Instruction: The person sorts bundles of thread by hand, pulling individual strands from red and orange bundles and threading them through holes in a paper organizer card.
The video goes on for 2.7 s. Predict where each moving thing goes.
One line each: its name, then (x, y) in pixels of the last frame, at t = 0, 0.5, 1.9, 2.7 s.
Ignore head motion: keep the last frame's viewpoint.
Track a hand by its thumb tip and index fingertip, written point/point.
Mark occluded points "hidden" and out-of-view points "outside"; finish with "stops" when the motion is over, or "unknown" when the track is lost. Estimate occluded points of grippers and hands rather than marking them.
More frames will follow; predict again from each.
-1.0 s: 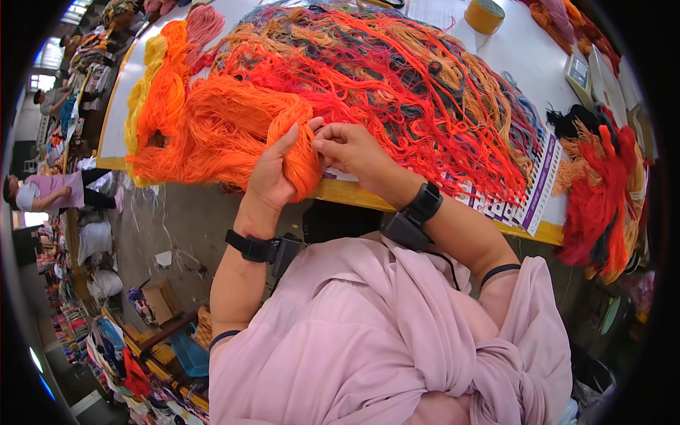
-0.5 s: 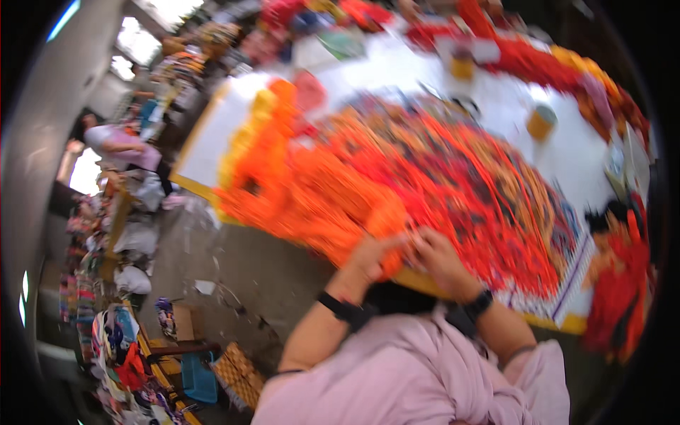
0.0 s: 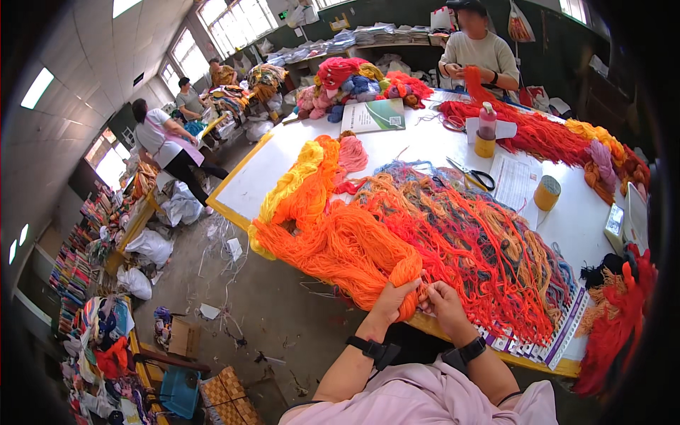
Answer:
large orange thread skein: (356, 253) (365, 254) (371, 258) (372, 258)
left hand: (418, 280)/(422, 271) (413, 278)/(415, 271) (404, 276)/(412, 270) (406, 271)/(416, 266)

